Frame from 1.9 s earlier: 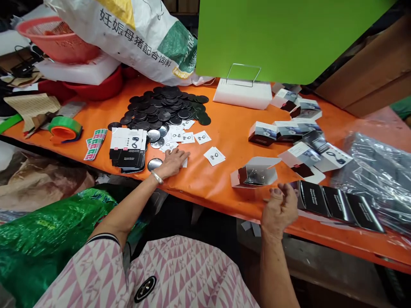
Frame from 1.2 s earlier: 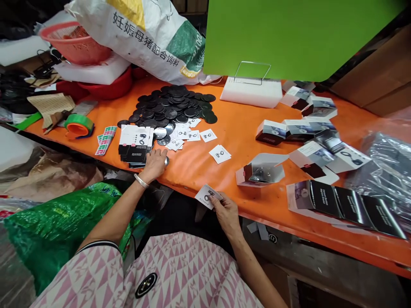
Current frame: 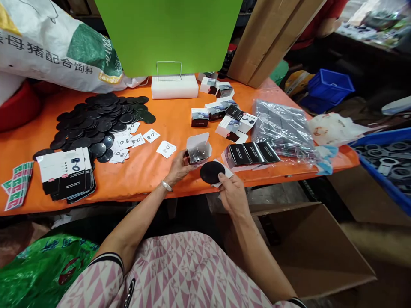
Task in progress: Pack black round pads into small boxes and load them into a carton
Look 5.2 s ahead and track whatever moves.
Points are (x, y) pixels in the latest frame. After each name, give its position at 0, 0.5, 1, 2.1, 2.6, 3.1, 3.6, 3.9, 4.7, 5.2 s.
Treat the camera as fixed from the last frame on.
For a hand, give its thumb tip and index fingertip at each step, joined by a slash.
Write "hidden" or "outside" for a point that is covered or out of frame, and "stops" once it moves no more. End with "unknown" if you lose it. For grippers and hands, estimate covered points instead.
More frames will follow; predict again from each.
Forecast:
small black and white box: (198, 151) (177, 176) (176, 176) (180, 176) (176, 183) (179, 179) (179, 180) (181, 174) (221, 152) (221, 152)
left hand: (198, 167)/(192, 152) (176, 189)/(176, 175) (174, 190)/(174, 175) unknown
right hand: (218, 173)/(214, 169) (178, 173)/(178, 176) (177, 173)/(177, 176) (187, 171)/(187, 160) (178, 198)/(177, 177) (183, 183)/(178, 174) (184, 191)/(176, 181) (189, 179)/(184, 169) (183, 177)/(187, 167) (185, 177)/(187, 168)

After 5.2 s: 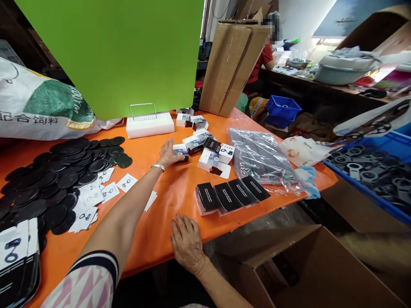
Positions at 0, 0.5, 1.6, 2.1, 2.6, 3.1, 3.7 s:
small black and white box: (207, 198) (207, 198) (207, 198) (207, 198) (207, 198) (202, 197) (179, 209)
small black and white box: (180, 152) (166, 194) (191, 202) (183, 213) (197, 200) (189, 202) (161, 212)
row of small black boxes: (241, 192) (241, 192) (241, 192) (241, 192) (241, 192) (236, 195) (214, 214)
left hand: (182, 158)/(175, 142) (167, 206)/(161, 185) (192, 219)/(182, 185) (174, 197)/(182, 216) (190, 204)/(188, 207) (192, 202)/(188, 204) (166, 223)/(160, 203)
right hand: (171, 234)/(172, 221) (172, 234)/(171, 222) (276, 217)/(277, 204) (198, 242)/(197, 221) (237, 225)/(229, 212) (262, 199)/(257, 195) (231, 235)/(235, 223)

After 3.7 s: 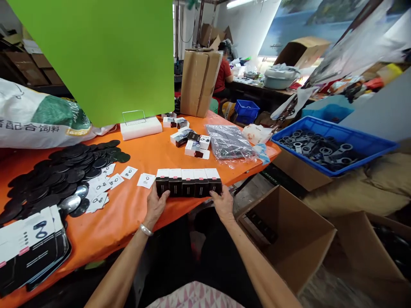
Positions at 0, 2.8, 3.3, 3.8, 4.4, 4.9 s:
small black and white box: (175, 182) (254, 217) (254, 219) (255, 216) (255, 216) (258, 215)
small black and white box: (162, 182) (250, 211) (249, 213) (250, 210) stops
row of small black boxes: (202, 182) (272, 229) (267, 232) (267, 229) (267, 228) (270, 225)
left hand: (167, 189)/(161, 178) (248, 217)/(244, 212) unknown
right hand: (213, 188)/(216, 183) (277, 239)/(282, 246) (272, 239)/(277, 247) (272, 240)/(270, 240) (270, 243)/(268, 238) unknown

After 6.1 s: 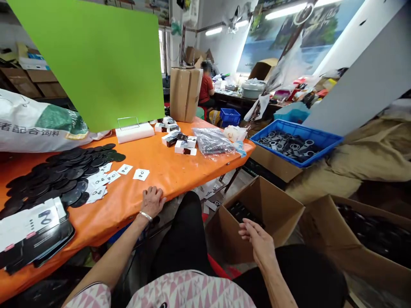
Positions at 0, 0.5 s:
right hand: (243, 221)/(243, 219) (187, 199)/(184, 197)

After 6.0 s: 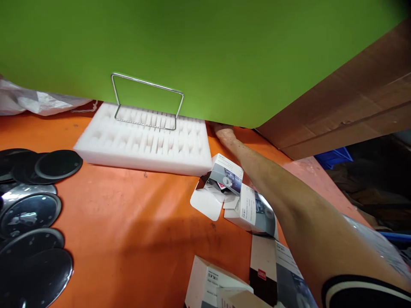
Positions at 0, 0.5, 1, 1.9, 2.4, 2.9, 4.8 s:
small open box: hidden (238, 138) (317, 172) outside outside outside hidden
small open box: (220, 180) (220, 180) (220, 180) (220, 180) (227, 174) (234, 177) (256, 174)
small open box: (252, 210) (252, 210) (252, 210) (252, 210) (247, 202) (247, 239) hidden

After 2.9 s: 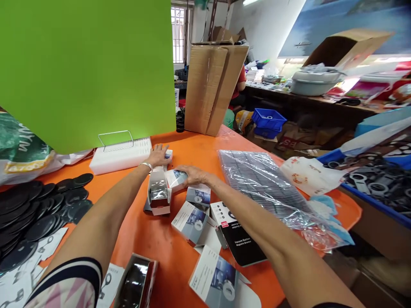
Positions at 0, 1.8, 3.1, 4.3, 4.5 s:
small open box: (136, 282) hidden outside stops
small open box: (165, 157) (171, 151) stops
small open box: (176, 179) (179, 285) stops
white instruction card: (109, 285) hidden (117, 288) hidden hidden
right hand: (183, 186)/(173, 172) outside (120, 286)/(127, 285) unknown

